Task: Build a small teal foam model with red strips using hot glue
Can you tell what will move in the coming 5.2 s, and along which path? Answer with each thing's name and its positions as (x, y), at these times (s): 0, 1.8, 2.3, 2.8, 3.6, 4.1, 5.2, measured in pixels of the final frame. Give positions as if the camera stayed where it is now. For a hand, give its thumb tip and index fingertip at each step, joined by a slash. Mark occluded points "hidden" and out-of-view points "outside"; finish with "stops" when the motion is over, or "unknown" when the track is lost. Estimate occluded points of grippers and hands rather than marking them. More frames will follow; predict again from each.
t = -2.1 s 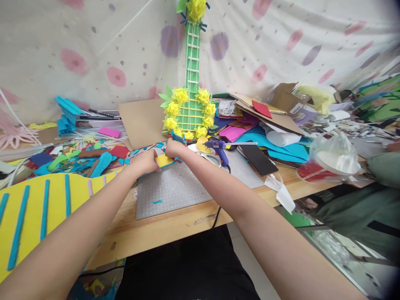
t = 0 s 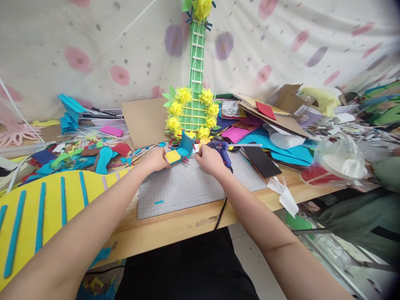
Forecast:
left hand: (170, 166)/(166, 156) (170, 164)/(167, 154) (173, 166)/(165, 151) (179, 163)/(170, 144) (177, 164)/(169, 148) (178, 164)/(170, 150) (178, 164)/(171, 143)

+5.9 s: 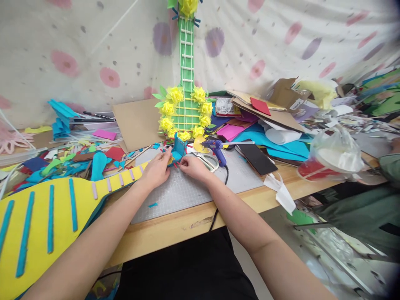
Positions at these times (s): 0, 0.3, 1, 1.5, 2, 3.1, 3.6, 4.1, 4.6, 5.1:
yellow foam lute with teal and pink stripes: (64, 208) (64, 210) (63, 210) (64, 210) (79, 202) (79, 202) (66, 207) stops
small teal foam model with red strips: (177, 151) (177, 151) (177, 151) (177, 150) (177, 151) (177, 151) (169, 151) stops
flat teal foam rectangle: hidden hidden hidden hidden hidden hidden (180, 155) (181, 154) (190, 150) (170, 137)
left hand: (168, 169)/(173, 149) (166, 170)/(172, 148) (167, 173)/(170, 150) (166, 171)/(170, 148) (172, 165)/(169, 148) (171, 164)/(170, 148) (166, 165)/(161, 146) stops
right hand: (179, 166)/(181, 168) (180, 165)/(183, 168) (188, 160)/(190, 165) (188, 159)/(187, 155) (192, 159)/(190, 157) (184, 162)/(182, 163) (187, 160)/(184, 159) (181, 161)/(184, 147) (198, 148)/(197, 147) (180, 130)/(179, 127)

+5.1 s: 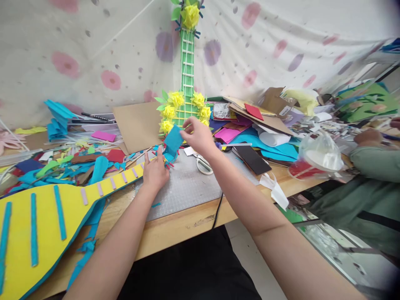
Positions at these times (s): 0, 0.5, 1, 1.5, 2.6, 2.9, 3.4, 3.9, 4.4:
flat teal foam rectangle: (174, 139) (167, 149) (166, 149) (167, 151) (169, 150) (169, 149) (169, 152) (169, 148) (170, 148)
left hand: (164, 168)/(161, 147) (164, 167)/(160, 149) (162, 166)/(157, 147) (165, 165)/(161, 147) (171, 163)/(167, 149) (170, 163)/(167, 149) (173, 159)/(162, 148) (173, 155)/(165, 145) (174, 154)/(167, 147)
right hand: (183, 132)/(182, 129) (171, 142)/(169, 139) (171, 143)/(170, 141) (169, 144)/(167, 143) (174, 146)/(172, 143) (170, 149)/(174, 139) (183, 141)/(184, 142) (183, 142)/(174, 146) (182, 142)/(172, 143)

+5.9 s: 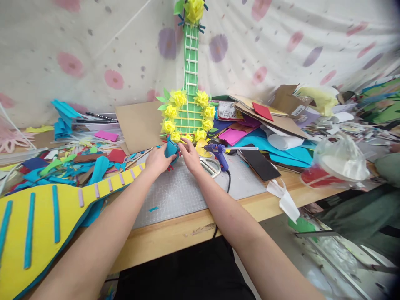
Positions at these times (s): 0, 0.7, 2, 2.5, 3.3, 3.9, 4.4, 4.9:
small teal foam model with red strips: (173, 151) (173, 151) (174, 150) (174, 150) (170, 154) (167, 158) stops
flat teal foam rectangle: (171, 148) (171, 148) (172, 148) (173, 148) (169, 150) (165, 154) stops
left hand: (176, 155)/(168, 146) (175, 154)/(165, 144) (176, 153)/(166, 142) (176, 153)/(167, 141) (160, 169)/(154, 150) (160, 171)/(156, 152) stops
right hand: (179, 144)/(177, 140) (179, 144)/(176, 147) (179, 146)/(177, 143) (179, 146)/(178, 144) (172, 152)/(178, 142) (165, 156)/(160, 156) (168, 162)/(161, 156) (166, 161)/(159, 155)

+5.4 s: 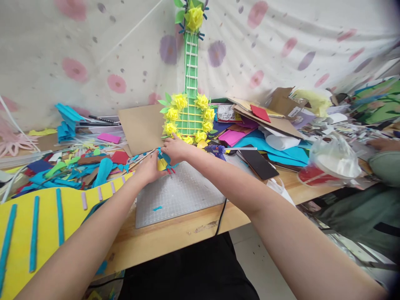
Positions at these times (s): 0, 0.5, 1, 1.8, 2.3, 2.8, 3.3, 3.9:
small teal foam model with red strips: (167, 160) (167, 160) (167, 160) (167, 161) (172, 159) (172, 158) (177, 157) (178, 157)
flat teal foam rectangle: (166, 157) (166, 157) (166, 157) (167, 158) (171, 155) (171, 154) (175, 153) (176, 154)
right hand: (170, 163)/(164, 153) (171, 162)/(165, 154) (172, 162)/(167, 156) (172, 165)/(168, 158) (175, 147)/(177, 132) (174, 164)/(174, 153) (180, 162)/(178, 154) (180, 163)/(178, 156)

